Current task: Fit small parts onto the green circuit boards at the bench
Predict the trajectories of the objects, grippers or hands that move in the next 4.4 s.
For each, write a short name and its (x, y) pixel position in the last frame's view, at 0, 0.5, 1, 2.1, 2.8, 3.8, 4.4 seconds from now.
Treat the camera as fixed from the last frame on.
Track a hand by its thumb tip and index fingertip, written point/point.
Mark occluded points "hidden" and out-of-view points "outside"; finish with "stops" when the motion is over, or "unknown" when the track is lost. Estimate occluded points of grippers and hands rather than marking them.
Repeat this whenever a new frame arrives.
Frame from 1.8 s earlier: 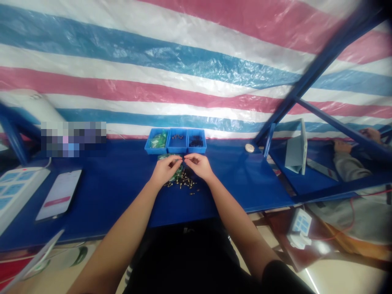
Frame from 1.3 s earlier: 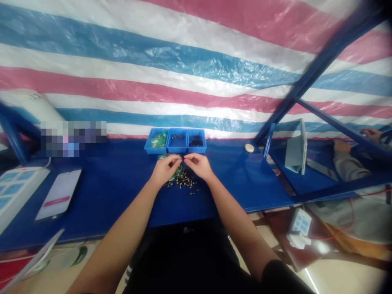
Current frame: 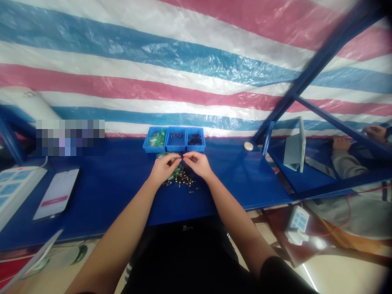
right hand: (184, 159)/(184, 156) (184, 160)/(183, 157) (184, 160)/(183, 156) (195, 147)/(196, 140) (195, 164)/(194, 163) (185, 159)/(185, 157) (185, 160)/(184, 157)

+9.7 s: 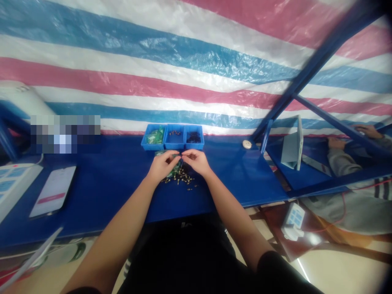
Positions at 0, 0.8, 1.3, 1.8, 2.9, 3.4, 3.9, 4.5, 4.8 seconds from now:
right hand: (183, 157)/(182, 155) (183, 158)/(182, 155) (202, 142)/(201, 138) (193, 154)/(191, 151) (188, 156)/(188, 157) (184, 154)/(185, 152) (181, 158)/(184, 157) (182, 157)/(182, 154) (182, 157)/(182, 154)

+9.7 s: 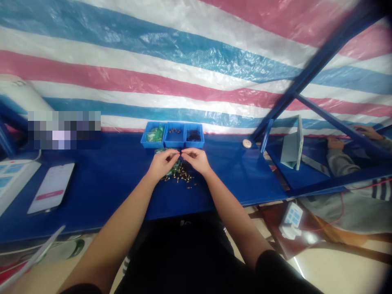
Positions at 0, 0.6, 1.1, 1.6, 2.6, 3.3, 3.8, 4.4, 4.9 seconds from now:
right hand: (183, 156)/(182, 152) (183, 155)/(182, 152) (183, 156)/(182, 153) (194, 144)/(193, 139) (194, 152)/(193, 152) (184, 156)/(184, 154) stops

